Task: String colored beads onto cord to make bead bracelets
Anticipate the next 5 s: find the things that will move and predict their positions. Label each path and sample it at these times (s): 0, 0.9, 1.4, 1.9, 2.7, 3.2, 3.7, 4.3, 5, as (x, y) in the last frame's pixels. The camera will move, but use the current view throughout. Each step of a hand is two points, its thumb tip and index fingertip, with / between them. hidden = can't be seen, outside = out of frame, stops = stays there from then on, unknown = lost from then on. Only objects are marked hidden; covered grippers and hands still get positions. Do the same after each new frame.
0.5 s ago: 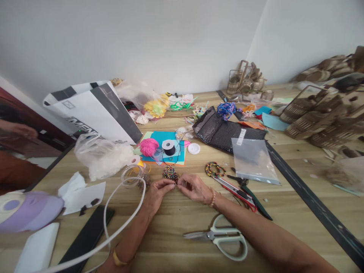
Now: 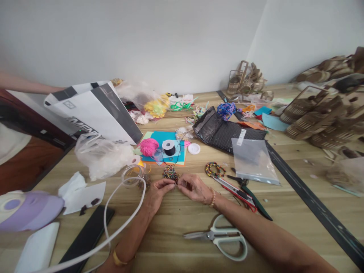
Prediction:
cord with strung colored beads: (177, 184) (177, 184) (177, 184) (177, 185) (177, 185) (177, 185) (178, 185) (179, 186) (185, 189)
left hand: (175, 186)/(174, 183) (175, 186)/(175, 183) (177, 188)/(176, 185) (175, 186)/(174, 183) (175, 187)/(175, 184) (177, 188)/(175, 185) (176, 187)/(175, 187) (175, 186)/(176, 187) (178, 188)/(182, 187)
right hand: (179, 187)/(180, 189) (179, 187)/(179, 188) (179, 187)/(179, 188) (180, 187)/(180, 189) (179, 187)/(179, 189) (178, 187)/(178, 189) (176, 190)/(178, 187) (178, 186)/(176, 184) (184, 178)/(186, 180)

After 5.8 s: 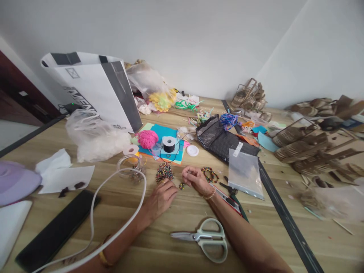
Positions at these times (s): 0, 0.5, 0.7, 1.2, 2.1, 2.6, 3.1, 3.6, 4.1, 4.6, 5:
left hand: (177, 192)/(179, 195) (173, 188)/(176, 189) (175, 187)/(177, 188) (175, 183)/(176, 181) (175, 187)/(175, 184) (175, 186)/(174, 184) (174, 188)/(174, 184) (175, 188)/(176, 186) (177, 190)/(177, 189) (174, 188)/(174, 186) (174, 188)/(174, 186)
right hand: (184, 175)/(184, 177) (183, 198)/(183, 202) (181, 210)/(180, 214) (178, 188)/(179, 190) (180, 188)/(178, 190) (182, 189)/(180, 195) stops

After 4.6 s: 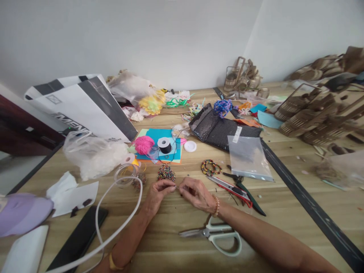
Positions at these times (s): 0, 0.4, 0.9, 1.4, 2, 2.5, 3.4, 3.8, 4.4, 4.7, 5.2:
left hand: (175, 189)/(175, 186) (175, 189)/(175, 186) (176, 190)/(175, 187) (177, 192)/(176, 189) (177, 191)/(175, 192) (176, 189)/(175, 191) (176, 188)/(175, 191) (176, 188)/(175, 190) (170, 182)/(172, 182) (172, 183)/(176, 182) (173, 182)/(176, 184)

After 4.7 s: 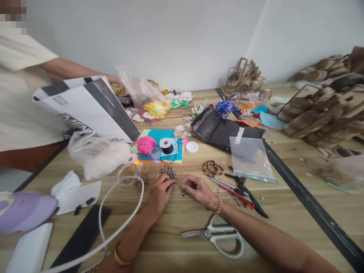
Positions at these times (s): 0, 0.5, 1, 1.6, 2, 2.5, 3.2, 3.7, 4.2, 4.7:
left hand: (174, 183)/(177, 183) (175, 183)/(178, 184) (175, 185)/(175, 182) (177, 187)/(176, 185) (178, 188)/(177, 186) (179, 188)/(177, 188) (181, 190)/(179, 187) (182, 191)/(180, 191) stops
right hand: (181, 186)/(184, 189) (180, 186)/(183, 189) (181, 187)/(182, 190) (181, 189)/(182, 192) (181, 190)/(182, 193) (180, 190)/(181, 194) (180, 194)/(180, 190) stops

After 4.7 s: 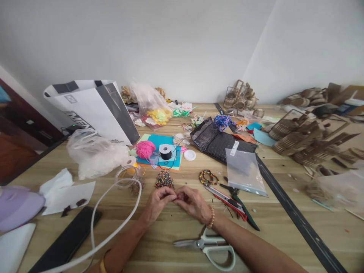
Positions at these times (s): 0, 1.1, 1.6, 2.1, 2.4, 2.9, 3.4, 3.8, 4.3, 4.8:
left hand: (176, 196)/(175, 198) (179, 200)/(179, 202) (174, 194)/(175, 198) (173, 193)/(177, 196) (174, 193)/(177, 196) (173, 199)/(177, 189) (178, 202)/(182, 204) (177, 196)/(178, 202) (177, 195)/(178, 201) (178, 198)/(178, 199)
right hand: (174, 201)/(175, 197) (178, 202)/(172, 191) (175, 203)/(175, 196) (175, 201)/(175, 196) (174, 197)/(176, 199) (175, 200)/(176, 202) (178, 193)/(180, 195) (183, 186)/(181, 185) (176, 192)/(174, 194) (177, 192)/(176, 196)

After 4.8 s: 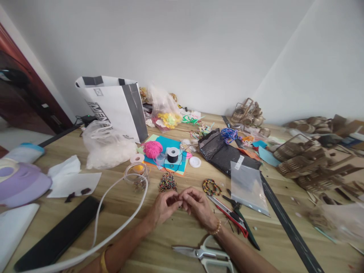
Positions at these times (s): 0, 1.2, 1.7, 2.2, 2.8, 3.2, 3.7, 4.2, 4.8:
left hand: (183, 202)/(182, 203) (173, 188)/(173, 190) (175, 191)/(180, 192) (176, 192)/(180, 194) (177, 193)/(177, 193) (179, 196)/(177, 194) (179, 196)/(178, 196) (179, 198)/(179, 198) (180, 197)/(178, 199)

